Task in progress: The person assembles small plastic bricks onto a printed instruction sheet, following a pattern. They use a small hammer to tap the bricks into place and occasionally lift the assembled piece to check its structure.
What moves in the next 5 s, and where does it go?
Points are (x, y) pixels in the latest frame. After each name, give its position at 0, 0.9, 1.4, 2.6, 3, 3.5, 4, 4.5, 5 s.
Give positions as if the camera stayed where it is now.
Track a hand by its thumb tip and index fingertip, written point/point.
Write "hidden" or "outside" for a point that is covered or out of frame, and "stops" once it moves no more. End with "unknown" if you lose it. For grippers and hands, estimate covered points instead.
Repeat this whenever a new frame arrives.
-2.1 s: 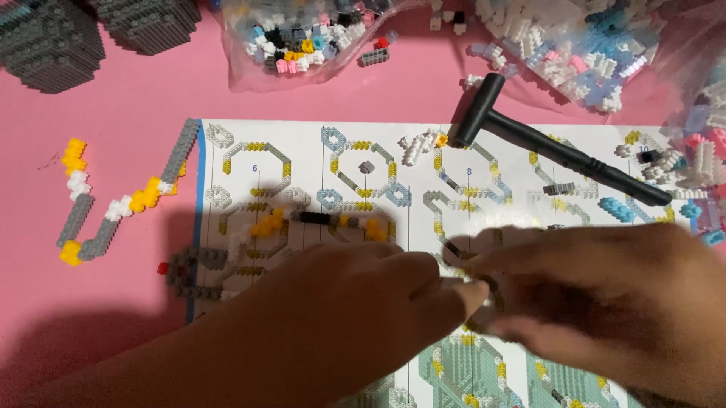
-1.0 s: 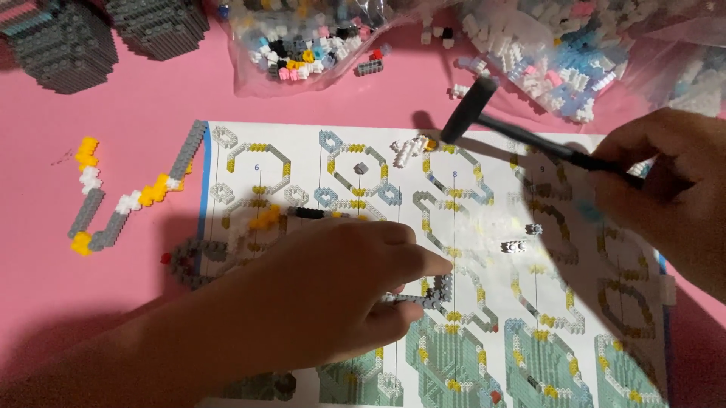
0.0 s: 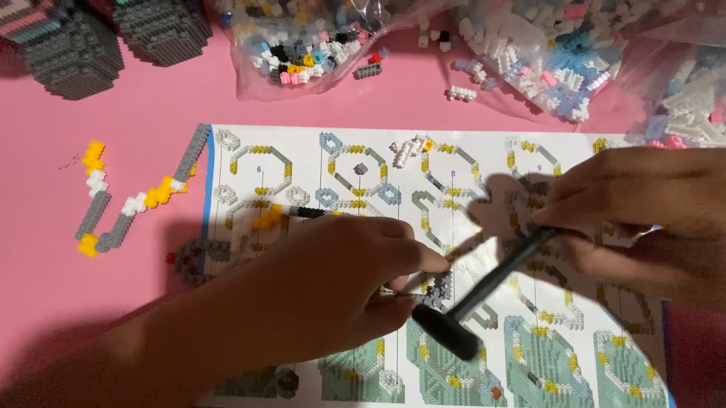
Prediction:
small black hammer: (499, 275) (544, 267) (512, 251) (517, 148) stops
gray, yellow and white brick loop with red tip: (307, 212) (307, 209) (308, 210) (357, 339) (355, 341) (320, 228) (318, 233) (329, 231) (368, 204)
short gray brick: (508, 244) (508, 244) (508, 244) hidden hidden (486, 258) (480, 302) (459, 302) (439, 320)
left hand: (402, 304)/(444, 270) (414, 308)/(439, 271) (412, 310)/(444, 267) (359, 239)/(335, 247) (355, 255)/(349, 253) (427, 376)/(385, 370) (376, 357)/(360, 360) (396, 385)/(379, 368) (371, 329)/(369, 355)
right hand: (566, 244)/(538, 216) (602, 218)/(578, 195) (578, 209)/(554, 191) (484, 264)/(478, 218) (514, 277)/(482, 221) (488, 281)/(461, 238) (496, 320)/(485, 292) (484, 326)/(435, 274) (467, 337)/(445, 328)

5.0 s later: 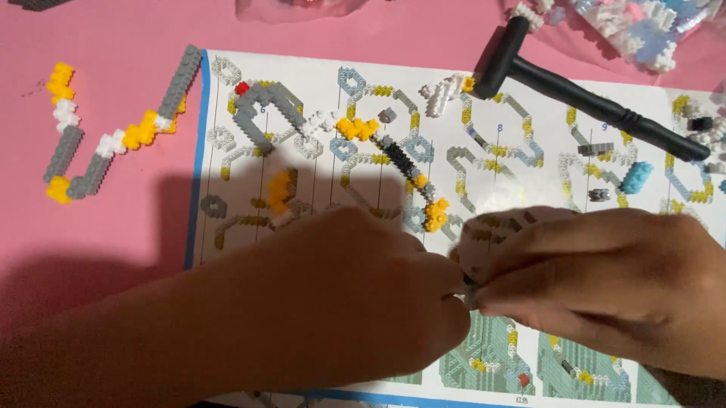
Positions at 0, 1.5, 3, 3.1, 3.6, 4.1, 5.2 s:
gray, yellow and white brick loop with red tip: (395, 156) (391, 155) (390, 154) (390, 154) (393, 149) (393, 152) (360, 285)
left hand: (390, 298)/(388, 326) (416, 356)/(396, 309) (421, 356)/(398, 304) (422, 355)/(387, 304) (421, 349)/(400, 311) (421, 357)/(406, 314) (450, 146)/(417, 142)
right hand: (510, 315)/(483, 303) (485, 331)/(452, 321) (478, 330)/(459, 324) (484, 342)/(460, 326) (472, 338)/(462, 321) (519, 338)/(454, 316) (625, 157)/(565, 141)

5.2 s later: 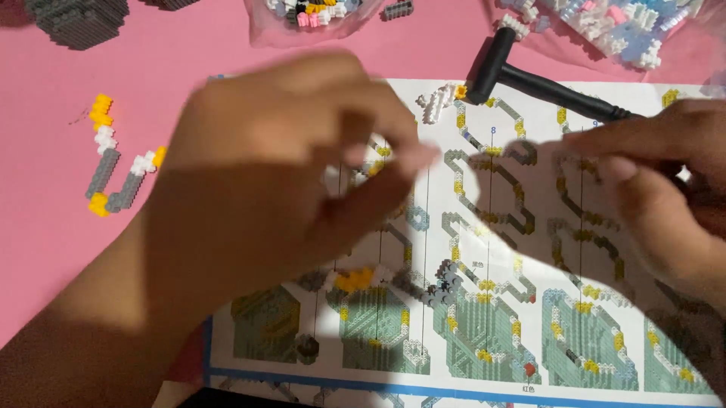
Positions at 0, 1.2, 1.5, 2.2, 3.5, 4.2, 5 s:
gray, yellow and white brick loop with red tip: (356, 278) (421, 200) (387, 218) (416, 227) (342, 213) (333, 219) (331, 222)
tiny gray brick: hidden hidden hidden hidden hidden (525, 277) (509, 276)
left hand: (426, 153)/(404, 151) (361, 181)/(368, 189) (339, 238)/(335, 208) (372, 189)/(384, 163) (433, 293)/(438, 300) (412, 325)/(438, 299) (432, 340)/(456, 299)
right hand: (613, 154)/(558, 141) (595, 125)/(555, 121) (592, 129)/(557, 122) (579, 148)/(550, 133) (653, 160)/(648, 153) (546, 287)/(531, 282) (524, 284)/(521, 273)

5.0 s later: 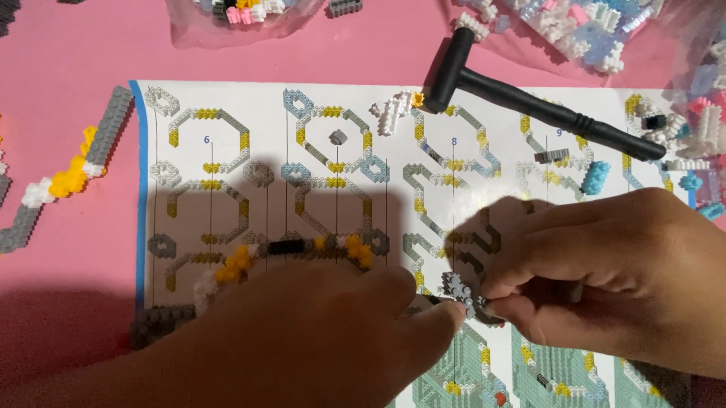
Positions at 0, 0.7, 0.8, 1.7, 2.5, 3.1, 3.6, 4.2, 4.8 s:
small black hammer: (533, 107) (533, 107) (533, 107) (533, 107) (552, 179) (560, 177) (584, 85) (544, 105) (573, 100)
gray, yellow and white brick loop with red tip: (287, 247) (287, 246) (288, 246) (280, 233) (391, 248) (389, 246) (254, 206) (246, 263) (251, 221)
left hand: (402, 374)/(425, 327) (400, 366)/(420, 329) (395, 358)/(425, 327) (362, 323)/(441, 285) (398, 289)/(403, 231) (399, 288)/(394, 237) (406, 313)/(390, 262) outside/(363, 347) (425, 337)/(389, 300)
right hand: (496, 308)/(492, 296) (499, 302)/(499, 303) (498, 305)/(492, 305) (594, 175)/(593, 200) (640, 140)/(645, 120) (614, 148)/(620, 124) (618, 131)/(609, 102) (593, 128)/(587, 128) (533, 212)/(519, 155)

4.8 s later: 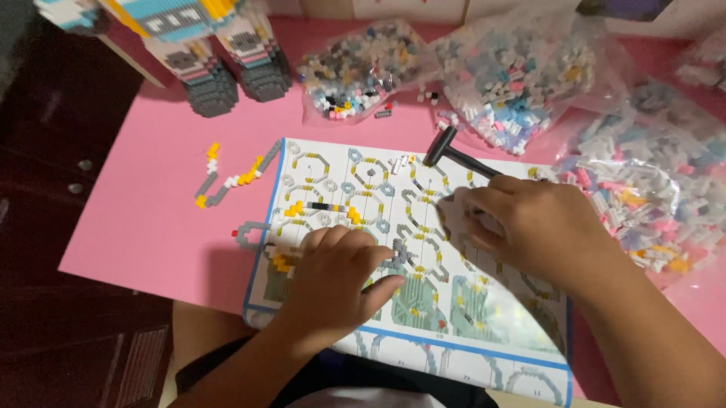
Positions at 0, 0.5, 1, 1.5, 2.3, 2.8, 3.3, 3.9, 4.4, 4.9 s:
gray, yellow and white brick loop with red tip: (321, 209) (322, 213) (321, 214) (327, 215) (373, 227) (376, 225) (370, 273) (374, 270) (397, 263) (372, 271)
tiny gray square brick: (370, 172) (370, 172) (370, 172) (370, 172) (370, 172) (374, 198) hidden hidden hidden hidden
left hand: (402, 284)/(384, 259) (392, 285)/(383, 250) (390, 283)/(385, 258) (393, 290)/(384, 263) (367, 191)/(365, 168) (376, 204)/(376, 204) (392, 236)/(375, 242) (389, 238)/(375, 242) (384, 237)/(376, 238) (383, 250)/(379, 251)
right hand: (474, 226)/(467, 193) (484, 228)/(470, 198) (487, 225)/(476, 199) (540, 179)/(524, 172) (480, 209)/(479, 181) (419, 282)/(421, 238) (420, 274)/(417, 235) stops

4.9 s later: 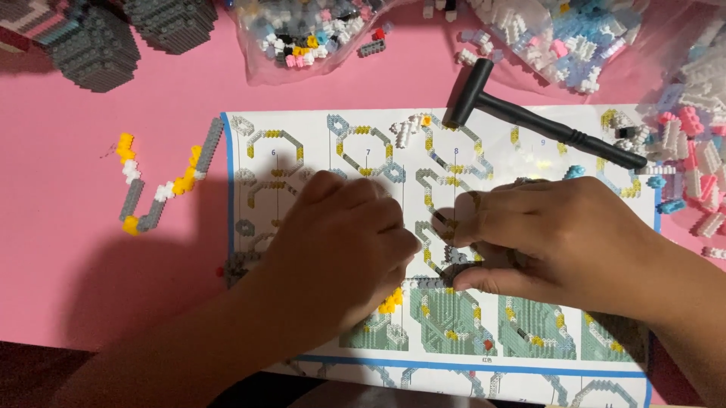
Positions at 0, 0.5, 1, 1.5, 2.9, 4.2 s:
gray, yellow and white brick loop with red tip: (392, 299) (392, 301) (394, 293) (394, 295) (314, 207) (309, 189)
left hand: (400, 255)/(393, 257) (413, 243)/(400, 253) (418, 245)/(426, 253) (427, 240)/(427, 247) (429, 241)/(424, 236) (438, 240)/(428, 242)
right hand: (456, 289)/(450, 236) (459, 288)/(449, 230) (456, 286)/(465, 237) (456, 285)/(460, 237) (451, 282)/(448, 229) (451, 270)/(442, 239)

